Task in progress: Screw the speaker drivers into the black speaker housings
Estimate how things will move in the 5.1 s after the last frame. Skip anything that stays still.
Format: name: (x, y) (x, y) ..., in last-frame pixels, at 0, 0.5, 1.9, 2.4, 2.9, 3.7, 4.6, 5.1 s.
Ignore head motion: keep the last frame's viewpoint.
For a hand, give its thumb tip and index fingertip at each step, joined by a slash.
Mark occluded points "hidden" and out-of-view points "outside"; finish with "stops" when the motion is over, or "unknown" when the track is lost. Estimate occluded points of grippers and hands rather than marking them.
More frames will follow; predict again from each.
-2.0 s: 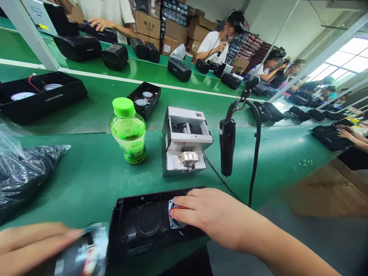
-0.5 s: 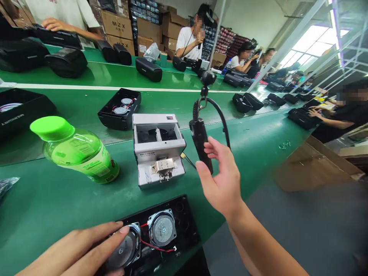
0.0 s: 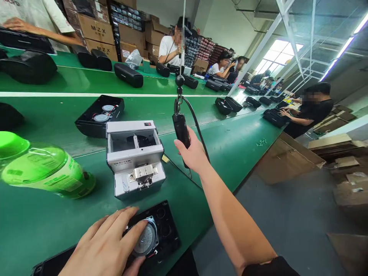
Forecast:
black electric screwdriver: (182, 136) (227, 137) (211, 173) (198, 174) (190, 185) (178, 196) (176, 198) (206, 164)
left hand: (127, 245)/(142, 222) (124, 249)/(143, 223) (135, 251)/(146, 226) unknown
right hand: (174, 139)/(182, 127) (232, 132)/(207, 122) (247, 186)/(175, 160) (201, 193)/(164, 172) (188, 200)/(159, 183) (182, 223)/(146, 190) (176, 235)/(146, 192) unknown

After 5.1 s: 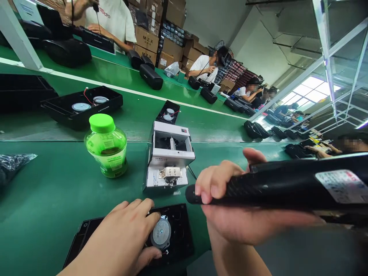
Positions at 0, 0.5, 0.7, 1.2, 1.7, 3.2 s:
black electric screwdriver: (276, 186) (223, 156) (243, 163) (256, 181) (233, 177) (247, 253)
left hand: (143, 250)/(156, 228) (145, 251)/(158, 228) (146, 251)/(159, 226) (142, 250)/(156, 231) (128, 243)/(133, 248) (148, 243)/(157, 230)
right hand: (332, 217)/(241, 151) (263, 176)/(199, 139) (287, 179)/(211, 137) (297, 219)/(213, 160) (267, 211)/(197, 154) outside/(224, 224)

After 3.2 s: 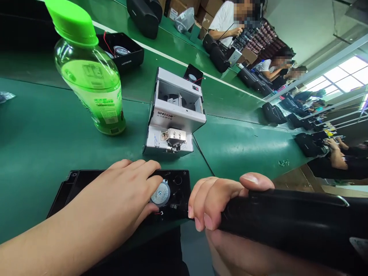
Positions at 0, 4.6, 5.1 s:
black electric screwdriver: (282, 221) (193, 179) hidden
left hand: (146, 200)/(155, 190) (145, 226)/(156, 211) unknown

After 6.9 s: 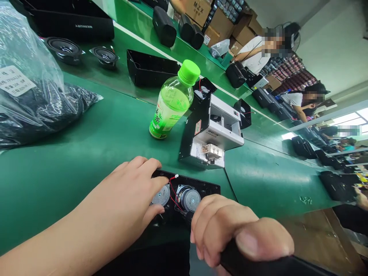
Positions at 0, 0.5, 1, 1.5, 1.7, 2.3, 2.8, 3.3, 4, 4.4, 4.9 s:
black electric screwdriver: (265, 264) (244, 272) hidden (353, 136) (348, 130) (332, 162) outside (341, 171) (293, 162) (260, 166) (256, 167)
left hand: (150, 202)/(164, 187) (137, 200)/(159, 187) (137, 195)/(154, 183) (133, 195)/(151, 183) (135, 196)/(153, 183) (139, 195)/(154, 183) (138, 197)/(151, 184) (137, 199)/(151, 183) (139, 202)/(154, 187) (140, 201)/(161, 184) (140, 202)/(159, 187)
right hand: (235, 240)/(213, 271) (211, 251)/(200, 255) unknown

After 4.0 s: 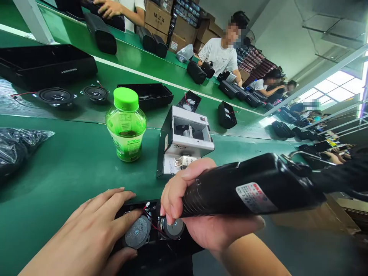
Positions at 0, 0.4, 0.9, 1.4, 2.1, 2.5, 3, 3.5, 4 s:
black electric screwdriver: (227, 189) (206, 193) (204, 195) (186, 193) hidden (265, 139) hidden hidden outside
left hand: (122, 237)/(137, 215) (123, 236)/(144, 210) (123, 237)/(141, 214) (123, 234)/(129, 222) (123, 230)/(135, 208) unknown

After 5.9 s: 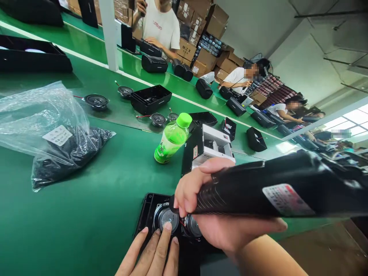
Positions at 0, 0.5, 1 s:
black electric screwdriver: (250, 190) (214, 179) (202, 174)

